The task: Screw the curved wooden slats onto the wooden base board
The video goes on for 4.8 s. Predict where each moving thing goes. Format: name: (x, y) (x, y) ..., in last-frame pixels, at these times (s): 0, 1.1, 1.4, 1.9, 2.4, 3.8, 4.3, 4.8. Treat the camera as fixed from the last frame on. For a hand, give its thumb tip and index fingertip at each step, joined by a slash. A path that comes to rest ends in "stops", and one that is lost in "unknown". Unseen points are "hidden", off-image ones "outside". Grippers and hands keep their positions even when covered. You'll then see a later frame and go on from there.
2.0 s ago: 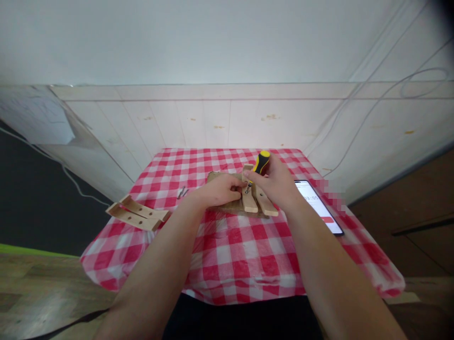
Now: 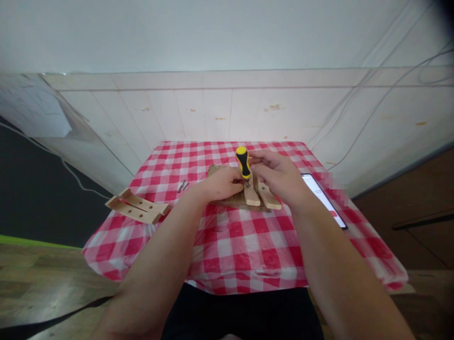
yellow and black screwdriver: (244, 165) (263, 201) (268, 147) (256, 158) (259, 157) (251, 161) (258, 158) (256, 158)
right hand: (249, 168)/(242, 157) (259, 194)/(247, 196) (256, 162)/(253, 163) (247, 171)/(246, 170) (248, 170)/(247, 169) (249, 171)/(247, 165) (250, 164)/(248, 159) (245, 169)/(245, 161)

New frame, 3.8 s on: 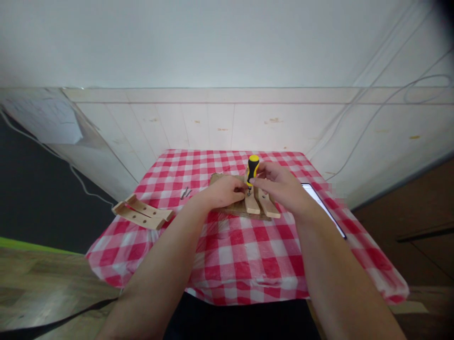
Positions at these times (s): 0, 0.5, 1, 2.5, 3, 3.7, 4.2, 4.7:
yellow and black screwdriver: (252, 171) (259, 168) (257, 168) (253, 167) (258, 169) (260, 169) (259, 170) (263, 171)
right hand: (250, 180)/(248, 174) (251, 174)/(249, 169) (247, 178)/(246, 171) (245, 179)/(247, 169) (244, 179)/(252, 173) (247, 175)/(256, 169) stops

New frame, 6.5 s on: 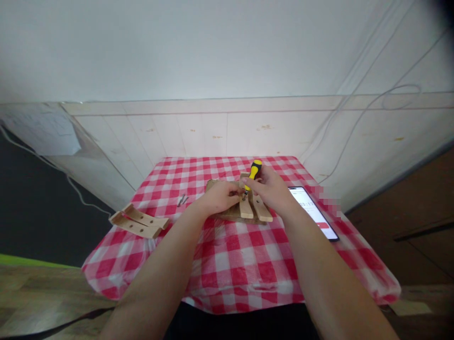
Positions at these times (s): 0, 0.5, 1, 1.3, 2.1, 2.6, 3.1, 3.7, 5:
yellow and black screwdriver: (253, 174) (254, 175) (254, 175) (246, 174) (254, 176) (253, 175) (251, 174) (250, 174) (234, 182)
right hand: (243, 178)/(247, 177) (242, 179)/(248, 181) (242, 180)/(250, 178) (245, 180)/(244, 176) (243, 179)/(247, 179) (243, 180)/(246, 179) (244, 179)/(246, 180) (244, 179)/(246, 179) (240, 192)/(235, 180)

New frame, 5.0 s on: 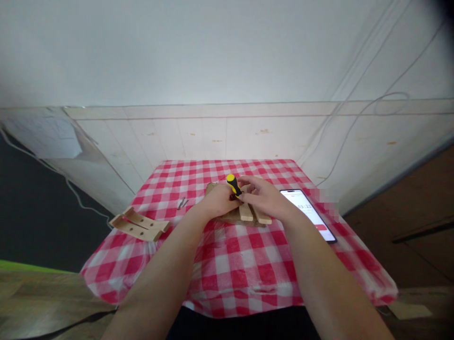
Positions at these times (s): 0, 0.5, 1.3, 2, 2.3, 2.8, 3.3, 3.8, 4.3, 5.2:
yellow and black screwdriver: (234, 186) (245, 182) (249, 180) (251, 181) (258, 176) (284, 163) (266, 174) (268, 179) (247, 180) (126, 220)
curved wooden slat: (145, 221) (145, 221) (145, 221) (145, 221) (145, 221) (145, 221) (145, 221) (145, 221) (145, 221) (151, 231)
left hand: (237, 202)/(239, 200) (237, 202)/(242, 202) (238, 202)/(241, 203) (237, 206)/(240, 206) (243, 216)/(241, 210) (238, 201)/(246, 193) (211, 176)/(219, 170) (193, 168)/(202, 164) (129, 165)/(161, 170) (122, 225)/(125, 214)
right hand: (240, 196)/(234, 184) (240, 187)/(239, 187) (241, 185)/(248, 186) (242, 184)/(246, 186) (249, 175)/(251, 178) (279, 159)/(277, 161) (253, 175)/(256, 165) (253, 178)/(255, 169) (230, 182)/(231, 172) (114, 228)/(118, 220)

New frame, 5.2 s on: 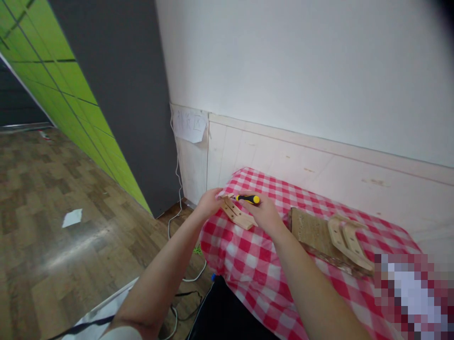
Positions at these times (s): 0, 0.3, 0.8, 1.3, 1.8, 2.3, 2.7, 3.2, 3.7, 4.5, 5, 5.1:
yellow and black screwdriver: (246, 198) (254, 197) (355, 200) (407, 216) (388, 221) (396, 223) (393, 223) (383, 222) (377, 222) (373, 230) (334, 211) (337, 209)
curved wooden slat: (239, 212) (241, 212) (288, 210) (314, 229) (319, 226) (320, 231) (322, 232) stops
left hand: (226, 198)/(227, 191) (223, 198)/(228, 193) (272, 187)/(280, 179) (324, 205)/(332, 207) (324, 217)/(321, 201) (323, 222)/(322, 200) (325, 225)/(326, 202) (325, 226)/(325, 203) (327, 224)/(323, 199) (297, 198)/(297, 201) (284, 217)/(282, 217) (281, 217)/(280, 218)
right hand: (240, 200)/(239, 195) (248, 199)/(246, 195) (338, 199)/(332, 191) (398, 213)/(390, 208) (378, 217)/(371, 214) (383, 218)/(378, 215) (379, 217)/(374, 215) (372, 217)/(366, 215) (367, 218)/(360, 214) (355, 228)/(347, 218) (323, 210)/(317, 205) (326, 209)/(320, 204)

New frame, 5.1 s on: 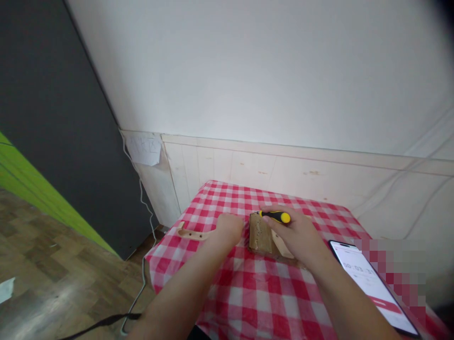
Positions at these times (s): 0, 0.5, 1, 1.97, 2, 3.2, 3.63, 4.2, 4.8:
yellow and black screwdriver: (274, 215) (305, 211) (328, 212) (324, 217) (324, 218) (307, 216) (293, 201) (296, 207) (296, 208)
dark metal screw: hidden hidden (268, 213) (268, 218) (268, 218) (270, 219) (274, 220) stops
left hand: (240, 231)/(241, 232) (253, 224)/(254, 228) (277, 212)/(281, 215) (276, 221)/(278, 219) (276, 221)/(278, 220) (276, 223)/(281, 223) (275, 225)/(279, 224) (278, 225)/(281, 227) (276, 224)/(279, 223)
right hand: (264, 218)/(261, 213) (295, 213)/(291, 208) (318, 209)/(314, 206) (316, 213)/(314, 211) (317, 213)/(314, 211) (305, 218)/(300, 212) (291, 202)/(288, 205) (292, 206)/(289, 208) (292, 210)/(289, 211)

